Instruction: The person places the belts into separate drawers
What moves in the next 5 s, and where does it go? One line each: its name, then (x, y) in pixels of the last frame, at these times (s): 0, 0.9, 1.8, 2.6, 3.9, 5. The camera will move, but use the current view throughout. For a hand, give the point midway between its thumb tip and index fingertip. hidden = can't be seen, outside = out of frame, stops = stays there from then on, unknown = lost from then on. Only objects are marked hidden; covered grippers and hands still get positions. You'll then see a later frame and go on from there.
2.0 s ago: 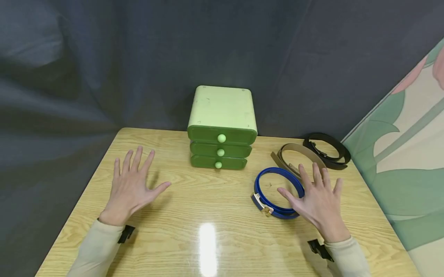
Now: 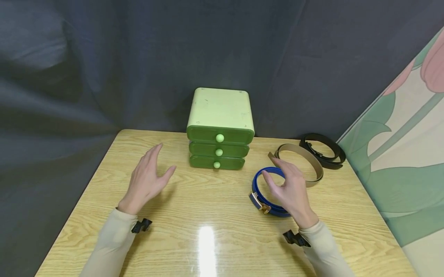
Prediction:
left hand: (172, 155) (179, 150) (190, 149) (196, 148) (197, 145) (199, 145)
right hand: (272, 164) (261, 157) (248, 154) (239, 149) (225, 141) (224, 140)

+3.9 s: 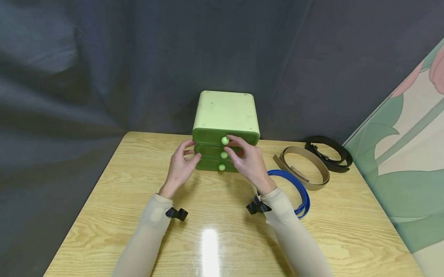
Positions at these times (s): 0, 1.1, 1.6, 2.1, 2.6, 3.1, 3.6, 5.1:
green drawer with round knob: (225, 138) (225, 138) (226, 140) (226, 142) (226, 144) (226, 145) (226, 147) (227, 154)
right hand: (230, 143) (229, 142) (230, 144) (230, 147) (230, 149) (230, 151) (230, 153) (230, 163)

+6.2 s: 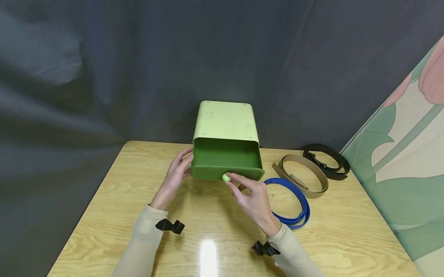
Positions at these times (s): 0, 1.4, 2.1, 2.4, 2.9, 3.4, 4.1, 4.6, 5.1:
right hand: (231, 180) (232, 190) (237, 192) (242, 196) (248, 199) (265, 200) (268, 208) stops

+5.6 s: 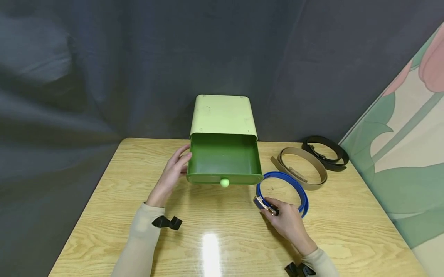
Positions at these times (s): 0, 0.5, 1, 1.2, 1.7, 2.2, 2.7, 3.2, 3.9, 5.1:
coiled blue belt with gold buckle: (282, 197) (281, 196) (283, 196) (284, 197) (285, 196) (286, 195) (290, 190) (293, 186) (297, 178) (293, 165)
right hand: (267, 204) (267, 205) (271, 203) (273, 202) (275, 201) (277, 201) (281, 198) (284, 194) (291, 188) (294, 176)

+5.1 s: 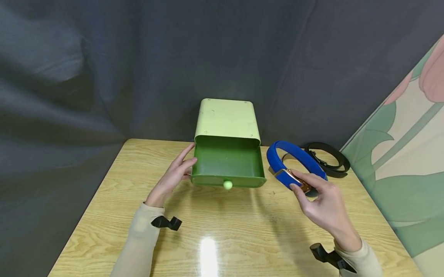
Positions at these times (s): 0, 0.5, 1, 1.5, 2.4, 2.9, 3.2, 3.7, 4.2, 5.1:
coiled blue belt with gold buckle: (296, 168) (293, 165) (287, 164) (280, 163) (259, 166) (252, 165) (246, 164) (237, 165) (233, 164) (231, 160)
right hand: (296, 180) (294, 177) (289, 177) (281, 179) (264, 186) (256, 185) (251, 185) (245, 184) (239, 179) (237, 173)

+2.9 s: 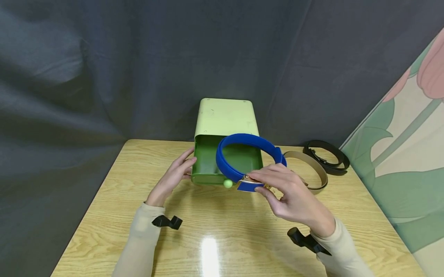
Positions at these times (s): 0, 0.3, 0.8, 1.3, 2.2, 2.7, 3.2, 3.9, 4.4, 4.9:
coiled blue belt with gold buckle: (251, 163) (246, 163) (237, 164) (233, 162) (230, 159) (230, 156) (230, 154) stops
right hand: (256, 183) (251, 183) (245, 183) (239, 177) (237, 171) (236, 168) (236, 165) (235, 163) stops

